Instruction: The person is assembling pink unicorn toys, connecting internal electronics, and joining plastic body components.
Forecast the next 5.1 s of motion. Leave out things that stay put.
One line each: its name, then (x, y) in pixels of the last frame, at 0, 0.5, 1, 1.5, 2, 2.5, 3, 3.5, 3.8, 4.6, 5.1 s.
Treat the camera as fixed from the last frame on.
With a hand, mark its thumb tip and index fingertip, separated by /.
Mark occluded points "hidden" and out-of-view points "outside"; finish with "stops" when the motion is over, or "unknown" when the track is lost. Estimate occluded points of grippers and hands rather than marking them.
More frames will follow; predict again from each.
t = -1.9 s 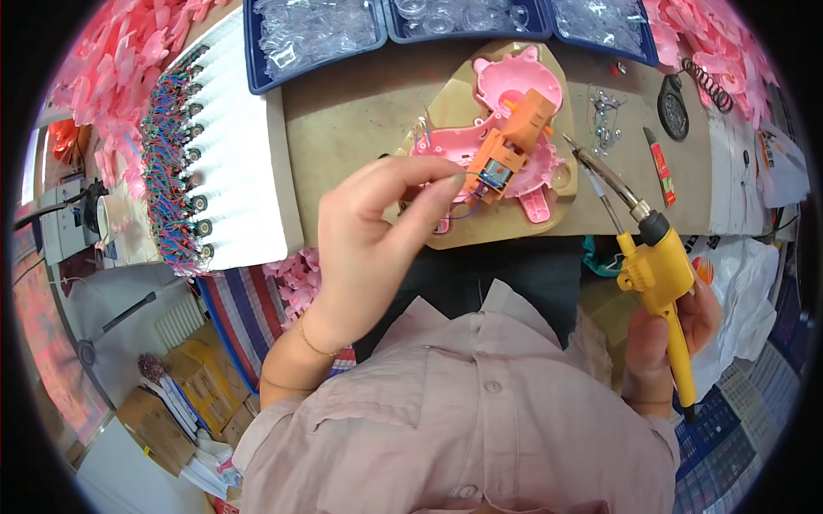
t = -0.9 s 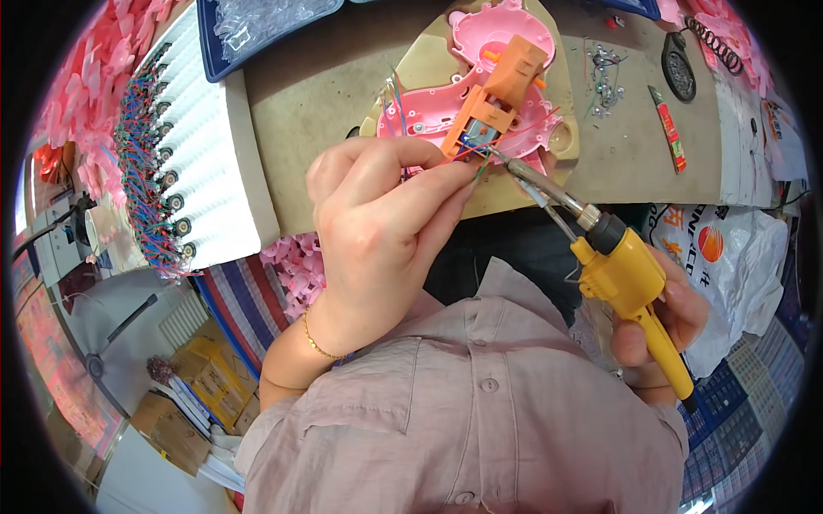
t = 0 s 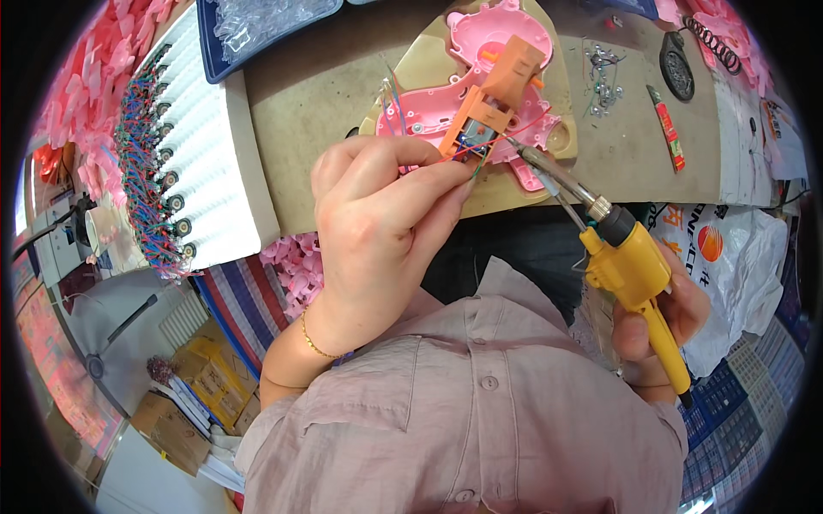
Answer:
yellow soldering iron: (630, 263) (709, 227) (732, 218) (696, 213) (654, 221) (622, 244) (756, 197) (760, 107) (751, 101) stops
orange plastic gearbox module: (492, 100) (506, 96) (490, 99) (465, 103) (467, 100) (465, 100) (461, 103) (473, 107) (473, 107) (512, 125) (500, 140)
colored wire harness with LEDs: (464, 154) (397, 175) (397, 175) (397, 175) (397, 175) (397, 175) (397, 175) (397, 175) (375, 189) (391, 131) (376, 146)
left hand: (455, 191)/(460, 171) (360, 166)/(329, 103) (484, 94)/(473, 82) (479, 133)/(468, 127) (483, 132)/(470, 130) (479, 129)/(468, 128) (471, 136)/(462, 133) (320, 114)/(322, 107) (373, 167)/(366, 145) (405, 161)/(398, 125) (378, 173)/(362, 147)
right hand: (621, 366)/(678, 287) (701, 277)/(725, 231) (723, 250)/(736, 219) (691, 296)/(716, 220) (627, 311)/(686, 239) (613, 316)/(607, 229) (714, 257)/(747, 221) (744, 130)/(745, 122) (552, 64)/(537, 49) (542, 102)/(530, 74) (434, 135)/(430, 121)

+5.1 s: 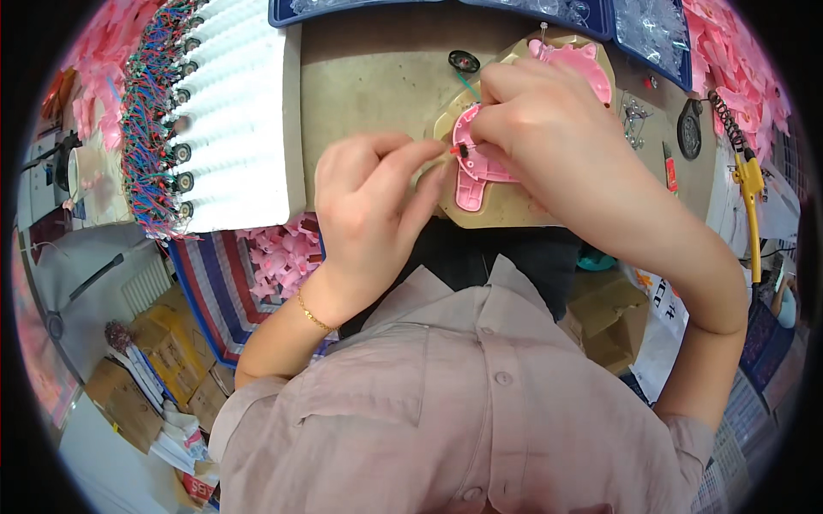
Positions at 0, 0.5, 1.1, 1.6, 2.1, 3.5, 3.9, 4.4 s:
orange plastic gearbox module: (568, 171) (553, 179) (566, 153) (524, 213) stops
colored wire harness with LEDs: (464, 145) (471, 133) (533, 80) (523, 76) (524, 71) (535, 103) (541, 97) (537, 103)
left hand: (437, 168)/(436, 140) (435, 188)/(457, 144) (490, 107)/(482, 88) (523, 95)/(516, 82) (516, 78)/(504, 73) (519, 102)/(516, 82) (526, 108)/(523, 94) (529, 92)/(521, 76)
right hand: (506, 149)/(504, 135) (467, 127)/(468, 88) (606, 110)/(607, 101) (597, 167)/(595, 149) (559, 81)/(571, 67) (533, 143)/(534, 133) (547, 141)/(544, 128) (539, 148)/(541, 128)

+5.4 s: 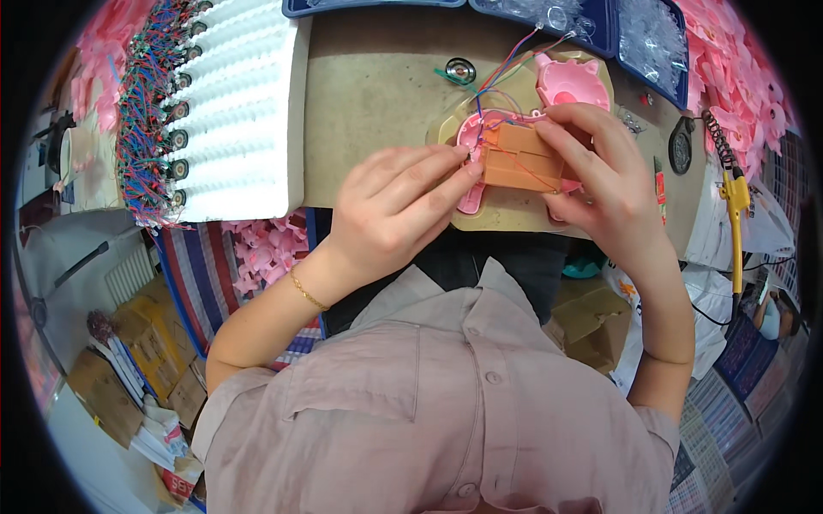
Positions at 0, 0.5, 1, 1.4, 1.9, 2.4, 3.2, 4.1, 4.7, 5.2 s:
orange plastic gearbox module: (530, 157) (537, 153) (563, 153) (558, 155) (563, 155) (564, 156) (550, 157) stops
small round speaker: (459, 72) (459, 72) (459, 72) (459, 72) (459, 72) (459, 72) (516, 65) (549, 76) (561, 105) (572, 105)
colored wire harness with LEDs: (484, 93) (484, 93) (484, 93) (484, 93) (484, 93) (484, 93) (538, 112) (511, 112) (525, 122) (523, 124)
left hand: (443, 192)/(474, 164) (445, 192)/(475, 145) (520, 180)/(540, 138) (525, 159)/(533, 136) (514, 177)/(534, 141) (518, 170)/(537, 139) (505, 125)/(513, 106) (493, 120)/(495, 103) (504, 132)/(499, 120) (498, 132)/(500, 120)
right hand: (553, 194)/(543, 126) (564, 198)/(576, 127) (574, 182)/(586, 135) (567, 166)/(583, 157) (571, 190)/(583, 136) (570, 176)/(583, 131) (592, 101)/(567, 74) (551, 94)/(541, 62) (569, 120)/(565, 101) (566, 109)/(570, 100)

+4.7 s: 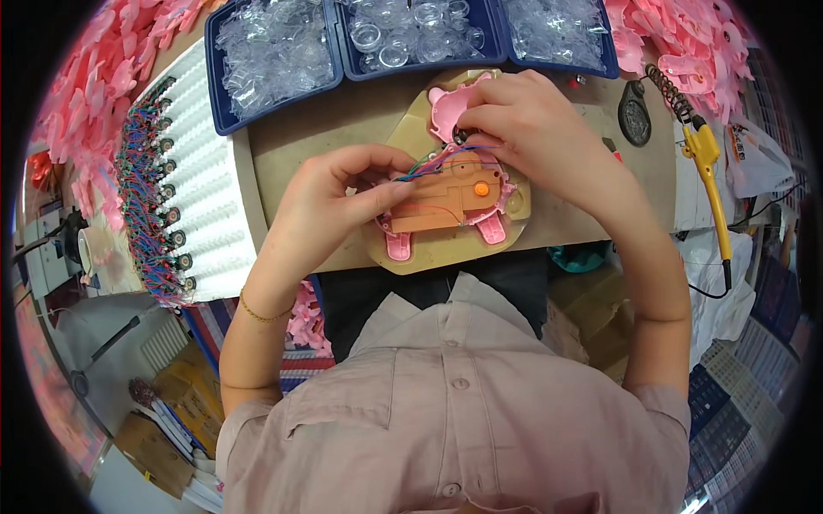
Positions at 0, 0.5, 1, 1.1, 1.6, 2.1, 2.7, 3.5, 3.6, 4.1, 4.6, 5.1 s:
colored wire harness with LEDs: (431, 164) (430, 167) (423, 166) (434, 173) (451, 186) (432, 173) (441, 173) (420, 163) (430, 167) (450, 197) (446, 187) (425, 195)
left hand: (408, 184)/(409, 170) (404, 185)/(409, 170) (402, 183)/(407, 163) (411, 202)/(413, 174) (430, 217)/(427, 195) (447, 191)/(435, 138) (450, 177)/(448, 140) (408, 147)/(409, 149) (415, 176)/(414, 163) (468, 225)/(471, 184) (437, 225)/(450, 202) (445, 244)/(463, 216)
right hand: (483, 142)/(471, 126) (477, 132)/(478, 122) (489, 179)/(462, 134) (496, 189)/(471, 138) (517, 162)/(514, 147) (480, 91)/(466, 110) (511, 107)/(487, 132) (465, 188)/(466, 201) (464, 181)/(465, 195) (529, 213)/(536, 217) (517, 251)/(524, 246) (515, 190)/(512, 178)

